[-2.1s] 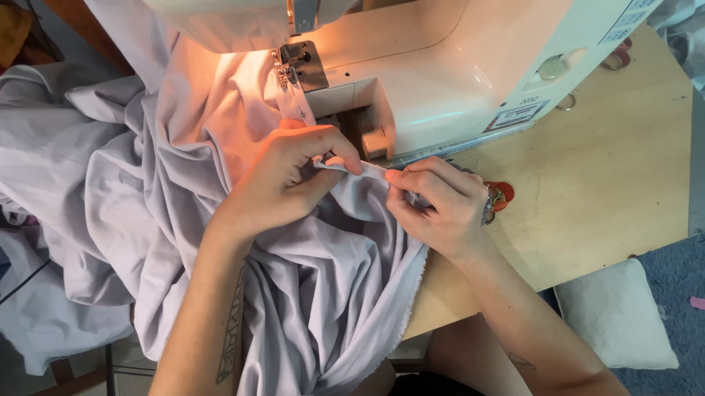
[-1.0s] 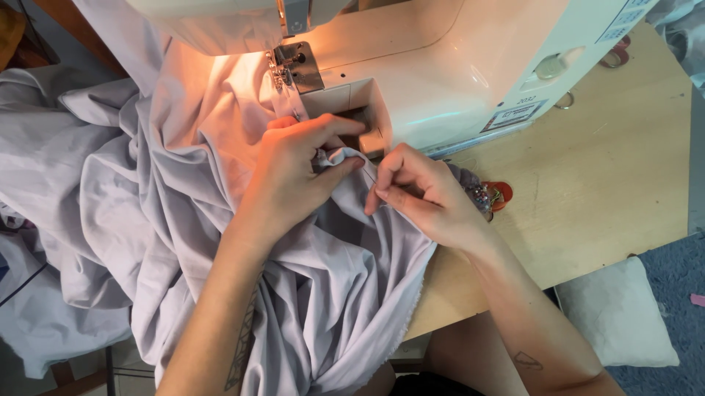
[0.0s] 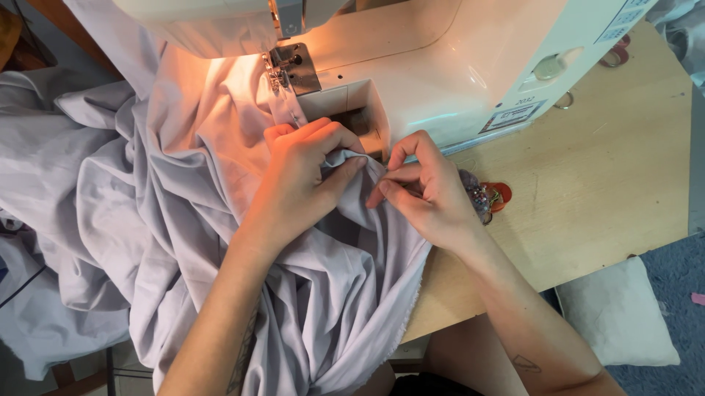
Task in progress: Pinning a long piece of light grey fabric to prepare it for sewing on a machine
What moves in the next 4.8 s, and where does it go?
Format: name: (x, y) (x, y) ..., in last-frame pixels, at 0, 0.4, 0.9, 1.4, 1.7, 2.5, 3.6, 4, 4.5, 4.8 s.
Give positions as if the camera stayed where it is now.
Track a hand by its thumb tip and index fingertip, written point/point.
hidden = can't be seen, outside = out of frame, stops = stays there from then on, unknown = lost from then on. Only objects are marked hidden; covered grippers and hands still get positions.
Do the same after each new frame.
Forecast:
light grey fabric: (193, 204) (192, 204) (192, 203) (193, 204) (192, 206) (179, 213) (169, 214) (150, 217) (151, 224) (147, 227)
left hand: (360, 162)/(355, 158) (360, 164)/(352, 161) (365, 169)/(363, 164) (367, 178)/(368, 170) (356, 171)/(366, 168) (347, 165)/(323, 134) (352, 182)/(331, 138) (293, 144)/(273, 124) (280, 149)/(279, 136) (311, 159)/(295, 124)
right hand: (388, 184)/(399, 167) (382, 185)/(396, 173) (383, 179)/(402, 171) (380, 180)/(370, 161) (381, 183)/(372, 180) (372, 199)/(360, 185) (368, 190)/(375, 199) (341, 217)/(357, 216) (332, 242)/(349, 243) (339, 251)/(362, 253)

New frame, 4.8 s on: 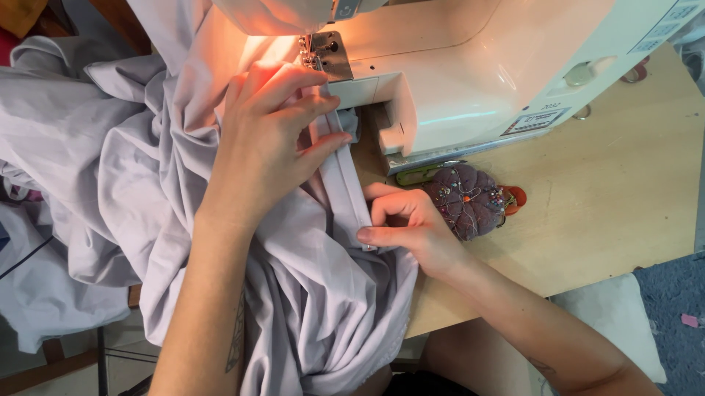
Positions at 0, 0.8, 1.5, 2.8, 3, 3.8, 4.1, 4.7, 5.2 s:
left hand: (343, 145)/(333, 107) (348, 178)/(361, 168) (306, 102)/(306, 91) (328, 123)/(320, 95) (328, 122)/(316, 106) (327, 112)/(315, 113) (323, 109)/(312, 114) (325, 118)/(311, 120) (328, 114)/(314, 116)
right hand: (361, 238)/(384, 242) (381, 234)/(391, 244) (373, 233)/(394, 239) (345, 223)/(360, 230) (346, 221)/(361, 228) (347, 216)/(365, 224) (346, 213)/(366, 222) (347, 215)/(366, 224) (342, 218)/(355, 224)

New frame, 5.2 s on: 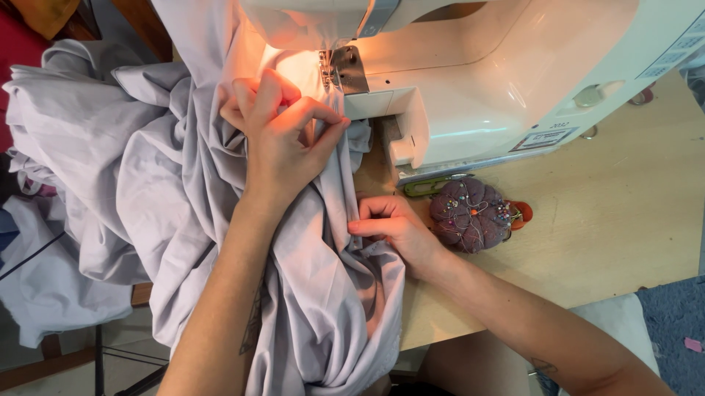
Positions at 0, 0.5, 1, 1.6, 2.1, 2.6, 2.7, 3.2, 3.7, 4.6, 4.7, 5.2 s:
light grey fabric: (205, 200) (211, 201) (200, 196) (187, 195) (181, 192) (173, 189) (172, 189) (172, 188) (170, 186) (184, 186) stops
left hand: (345, 124)/(332, 126) (340, 113)/(325, 126) (308, 110)/(298, 122) (276, 68)/(288, 66) (278, 59)/(276, 71) (269, 46)/(262, 61) (273, 45)/(261, 68) (276, 52)/(272, 59) (306, 62)/(304, 50) (350, 144)/(307, 55) (349, 150)/(304, 55) (343, 149)/(299, 52)
right hand: (353, 225)/(365, 232) (357, 231)/(364, 236) (350, 235)/(363, 242) (342, 237)/(353, 247) (344, 235)/(355, 245) (349, 235)/(358, 245) (350, 235)/(359, 245) (349, 235)/(358, 245) (348, 236)/(361, 245) (345, 233)/(353, 245) stops

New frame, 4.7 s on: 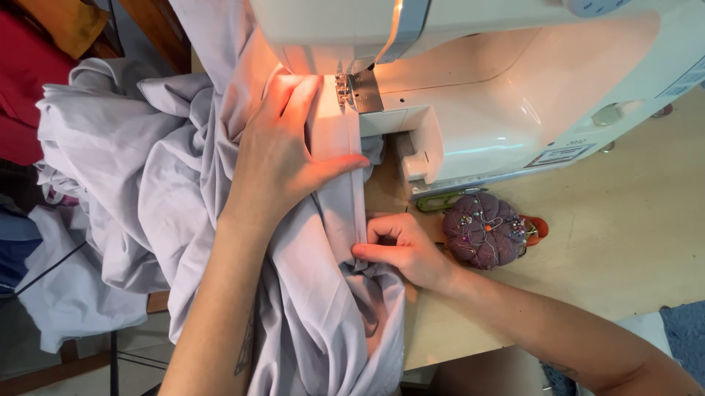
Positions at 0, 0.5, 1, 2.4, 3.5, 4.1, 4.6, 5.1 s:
light grey fabric: (204, 204) (203, 203) (203, 198) (191, 193) (195, 193) (187, 196) (184, 197) (167, 192)
left hand: (364, 170)/(322, 80) (359, 168)/(317, 76) (355, 160)/(322, 75) (351, 134)/(321, 76) (350, 150)/(319, 84) (349, 143)/(314, 81) (350, 128)/(315, 74) (332, 130)/(304, 78)
right hand: (356, 250)/(369, 261) (358, 246)/(367, 257) (356, 243)/(370, 254) (352, 224)/(363, 238) (353, 216)/(365, 231) (354, 207)/(360, 220) (351, 196)/(355, 212) (355, 196)/(357, 208)

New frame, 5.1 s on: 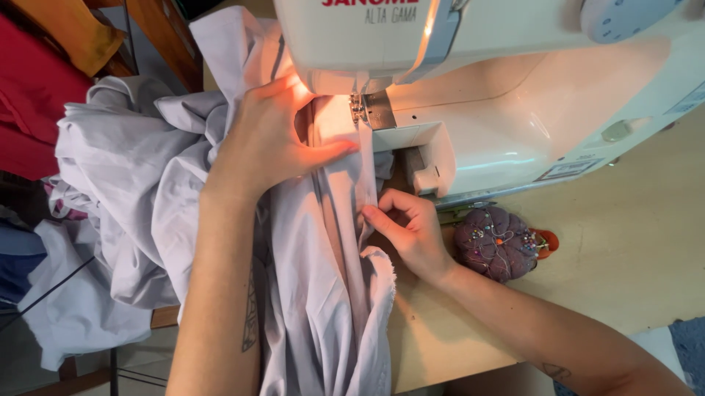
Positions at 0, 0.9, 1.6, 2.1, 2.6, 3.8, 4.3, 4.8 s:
light grey fabric: (187, 211) (228, 235) (240, 216) (244, 211) (240, 210) (218, 206) (213, 209) (229, 221)
left hand: (348, 149)/(322, 99) (331, 188)/(310, 129) (326, 163)/(341, 117) (376, 161)/(335, 109) (372, 151)/(335, 101) (373, 138)/(336, 99) (340, 141)/(326, 99) (336, 196)/(322, 135)
right hand: (370, 212)/(371, 224) (367, 219)/(374, 227) (370, 220)/(381, 229) (371, 218)/(375, 225) (372, 208)/(375, 216) (372, 194)/(373, 206) (374, 194)/(378, 201) (372, 213)/(377, 215)

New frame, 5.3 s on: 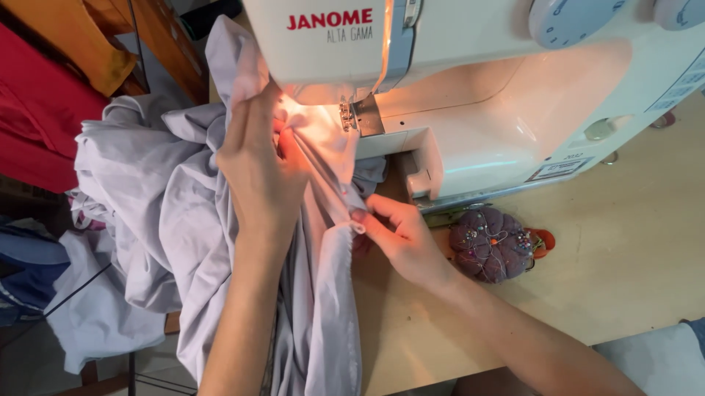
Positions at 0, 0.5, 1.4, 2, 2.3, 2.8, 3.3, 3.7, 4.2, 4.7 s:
light grey fabric: (215, 220) (234, 211) (233, 216) (228, 213) (224, 215) (222, 215) (220, 219) (220, 227) (231, 223) (235, 220)
left hand: (274, 137)/(280, 87) (310, 160)/(323, 113) (353, 157)/(322, 112) (323, 143)/(318, 132) (327, 153)/(318, 125) (316, 137)/(312, 114) (315, 132)/(308, 113) (323, 157)/(326, 131) (349, 184)/(368, 164) (349, 180)/(369, 154)
right hand: (360, 218)/(355, 231) (358, 233)/(354, 246) (364, 225)/(368, 244) (361, 225)/(367, 242) (363, 221)/(358, 235) (355, 211)/(349, 225) (358, 203)/(358, 220) (354, 233)/(352, 233) (375, 262)/(363, 258) (417, 205)/(390, 199)

